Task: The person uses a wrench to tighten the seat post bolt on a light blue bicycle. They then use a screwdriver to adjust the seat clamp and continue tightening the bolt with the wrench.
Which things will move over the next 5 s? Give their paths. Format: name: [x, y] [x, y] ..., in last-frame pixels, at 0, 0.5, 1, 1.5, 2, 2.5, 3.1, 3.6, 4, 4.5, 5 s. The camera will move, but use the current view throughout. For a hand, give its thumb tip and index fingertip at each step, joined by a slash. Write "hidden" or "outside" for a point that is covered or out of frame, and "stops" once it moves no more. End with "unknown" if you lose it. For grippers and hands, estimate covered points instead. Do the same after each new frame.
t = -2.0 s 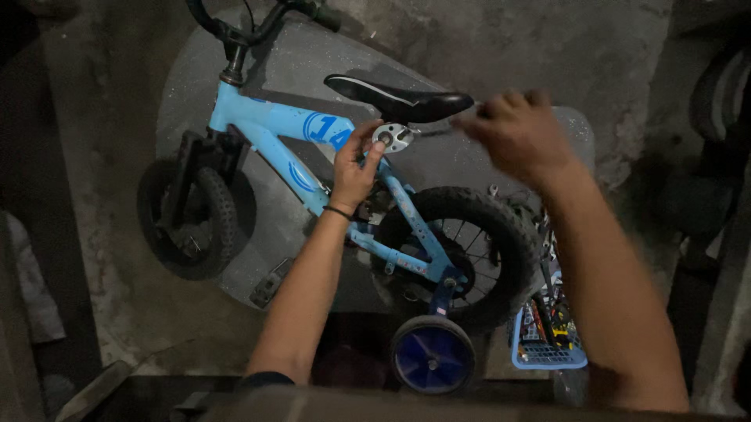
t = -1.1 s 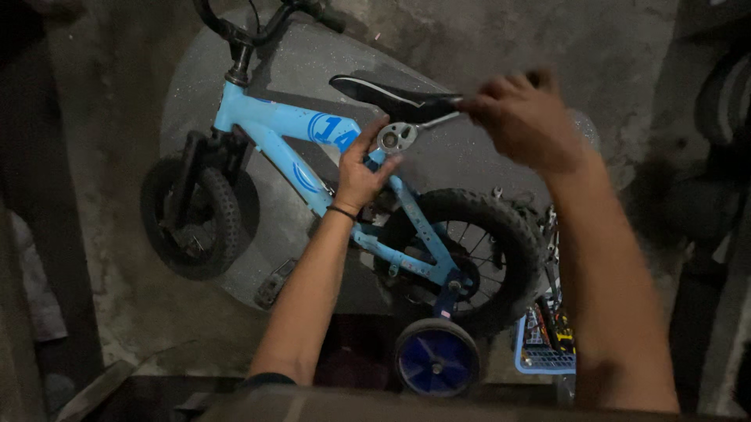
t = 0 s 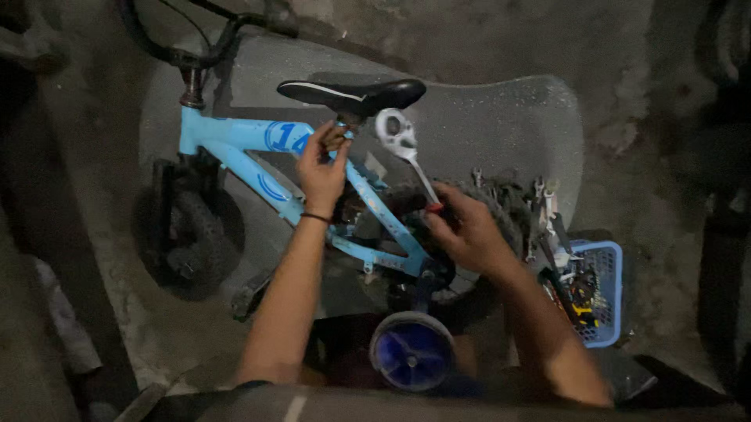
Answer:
light blue children's bicycle: [303, 199] [325, 197] [339, 195] [342, 201] [342, 201] [312, 200] [313, 206] [266, 251] [319, 200] [355, 185] [350, 201]
ratchet wrench with red and black handle: [431, 199] [503, 269] [495, 265] [498, 259] [496, 242] [509, 258] [513, 257] [483, 293] [490, 321] [489, 321] [479, 346]
left hand: [348, 144]/[333, 122] [350, 144]/[342, 142] [351, 147]/[346, 139] [342, 150]/[327, 133] [342, 181]/[325, 156] [300, 81]/[311, 95] [290, 97]/[300, 102] [208, 232]/[215, 241] [260, 262]/[274, 250] [241, 172]/[255, 190] [242, 230]/[242, 216]
right hand: [432, 220]/[428, 189] [501, 285]/[503, 261] [494, 282]/[491, 260] [494, 275]/[495, 251] [493, 263]/[502, 232] [499, 268]/[497, 248] [504, 265]/[497, 264] [470, 303]/[473, 277] [477, 332]/[477, 308] [478, 328]/[484, 307] [465, 356]/[474, 335]

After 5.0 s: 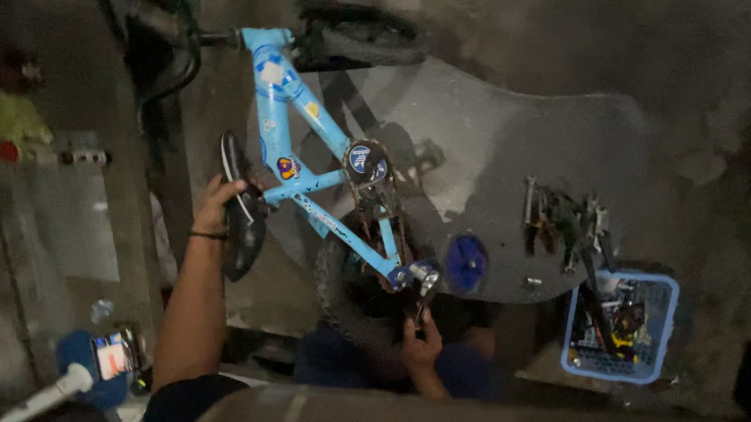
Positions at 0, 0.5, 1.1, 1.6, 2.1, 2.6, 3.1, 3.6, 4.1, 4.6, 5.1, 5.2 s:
light blue children's bicycle: [329, 173] [311, 203] [311, 208] [318, 207] [323, 213] [311, 217] stops
ratchet wrench with red and black handle: [422, 309] [407, 303] [412, 285] [323, 308] [331, 311] [311, 322] [317, 326] [308, 326] [302, 268] [296, 269] [297, 267] [299, 264]
left hand: [242, 183]/[248, 175] [240, 229]/[255, 229] [261, 247]/[273, 247] [260, 247]/[279, 250] [268, 251]/[277, 254] [250, 247]/[249, 231] [246, 272]/[250, 263] [256, 301]/[261, 278] [276, 270]/[271, 250] [239, 253]/[250, 241] [258, 261]/[267, 246] [262, 261]/[268, 246]
right hand: [408, 315]/[420, 300] [390, 311]/[400, 304] [400, 298]/[409, 286] [318, 320]/[328, 297] [323, 321]/[332, 297] [305, 327]/[314, 304] [314, 335]/[318, 311] [307, 336]/[299, 313] [301, 276]/[294, 261] stops

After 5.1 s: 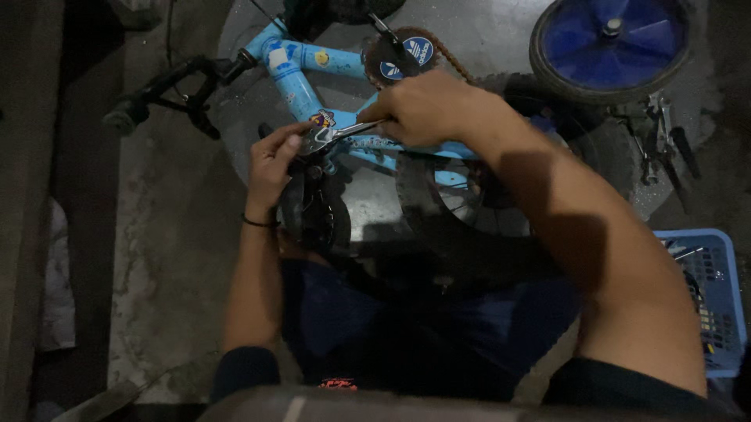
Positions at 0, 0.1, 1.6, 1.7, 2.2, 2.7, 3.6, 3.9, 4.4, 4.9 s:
ratchet wrench with red and black handle: [381, 121] [384, 117] [364, 188] [362, 196] [353, 204] [362, 177] [369, 144] [332, 220] [371, 115] [348, 199]
left hand: [298, 136]/[310, 122] [304, 140]/[312, 124] [323, 187]/[342, 174] [326, 185]/[341, 174] [343, 186]/[348, 170] [318, 177]/[327, 170] [325, 181]/[327, 176] [344, 183]/[355, 176] [330, 176]/[336, 171] [345, 177]/[350, 174]
right hand: [384, 131]/[365, 120] [382, 130]/[366, 117] [372, 206]/[355, 170] [368, 224]/[359, 181] [355, 235]/[358, 205] [374, 200]/[369, 178] [397, 149]/[371, 136] [341, 271]/[343, 211] [403, 117]/[364, 106] [363, 230]/[345, 179]

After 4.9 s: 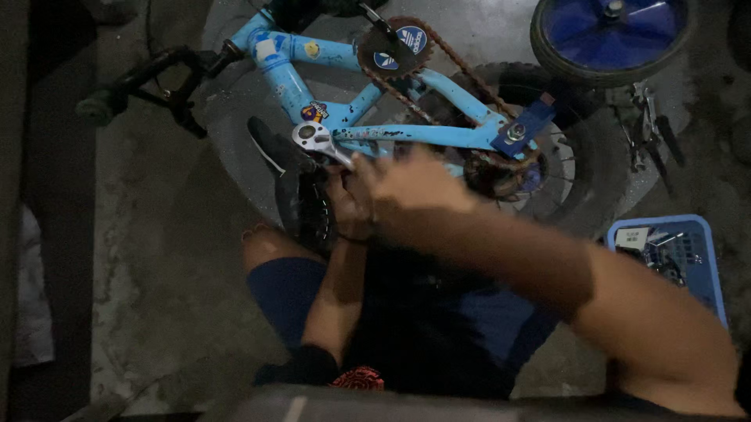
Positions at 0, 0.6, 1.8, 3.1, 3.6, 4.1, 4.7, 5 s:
ratchet wrench with red and black handle: [364, 175] [393, 128] [345, 196] [384, 129] [330, 206] [384, 159] [337, 123] [340, 131]
left hand: [348, 167]/[353, 164] [356, 169]/[356, 152] [370, 179]/[369, 158] [342, 161]/[354, 159] [355, 176]/[375, 172] [356, 169]/[351, 155] [336, 169]/[347, 150] [355, 173]/[344, 148]
right hand: [378, 205]/[360, 155] [388, 149]/[385, 113] [342, 198]/[340, 138] [373, 147]/[344, 118] [320, 210]/[344, 153] [366, 165]/[365, 144] [333, 138]/[321, 124] [334, 147]/[334, 133]

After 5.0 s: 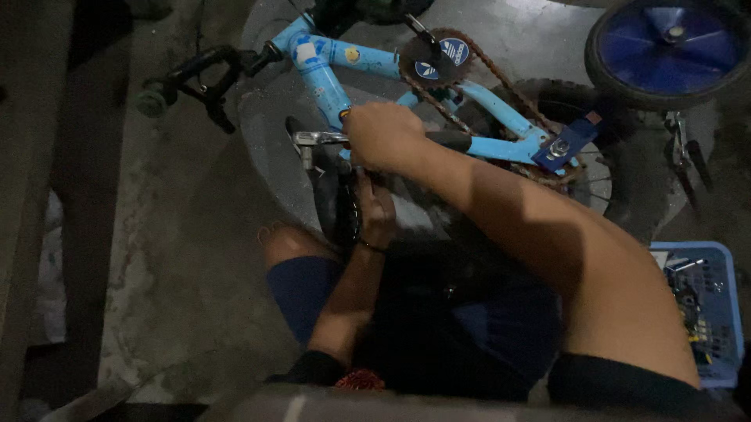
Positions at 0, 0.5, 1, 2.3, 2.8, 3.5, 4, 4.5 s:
ratchet wrench with red and black handle: [370, 140] [375, 145] [374, 144] [401, 102] [407, 161] [386, 208] [435, 156] [373, 222]
left hand: [377, 181]/[367, 155] [374, 182]/[371, 160] [376, 189]/[374, 160] [368, 200]/[362, 173] [363, 177]/[374, 162] [378, 187]/[395, 181] [360, 170]/[377, 163] [379, 194]/[386, 181]
right hand: [363, 155]/[363, 141] [370, 162]/[370, 149] [349, 155]/[348, 137] [379, 130]/[361, 123] [392, 170]/[380, 137] [372, 220]/[371, 181] [453, 177]/[425, 146] [368, 288]/[374, 208]

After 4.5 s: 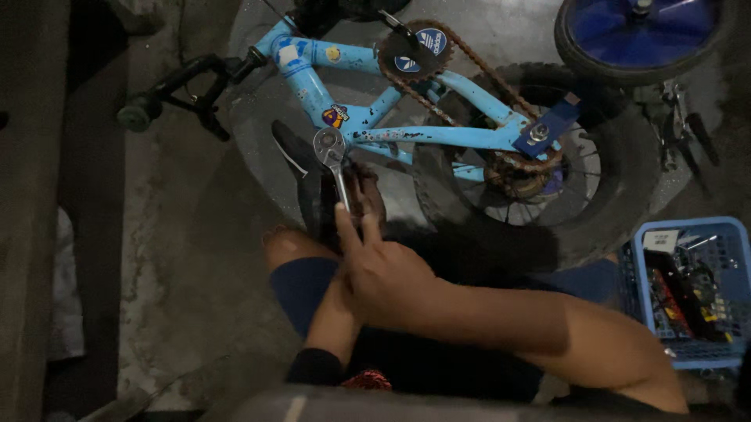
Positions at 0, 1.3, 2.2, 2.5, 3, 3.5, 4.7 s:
light blue children's bicycle: [383, 102] [403, 108] [418, 100] stops
ratchet wrench with red and black handle: [349, 217] [463, 192] [468, 208] [461, 190] [463, 175] [468, 164] [468, 134]
left hand: [366, 188]/[372, 175] [359, 187]/[352, 179] [355, 170]/[367, 170] [351, 175]/[365, 169] [352, 171]/[362, 169] [356, 174]/[368, 168] [360, 167]/[367, 162]
right hand: [348, 283]/[349, 203] [488, 216]/[499, 192] [468, 233]/[480, 208] [470, 215]/[476, 203] [480, 190]/[484, 167] [495, 185]/[493, 168] [493, 139]/[490, 110]

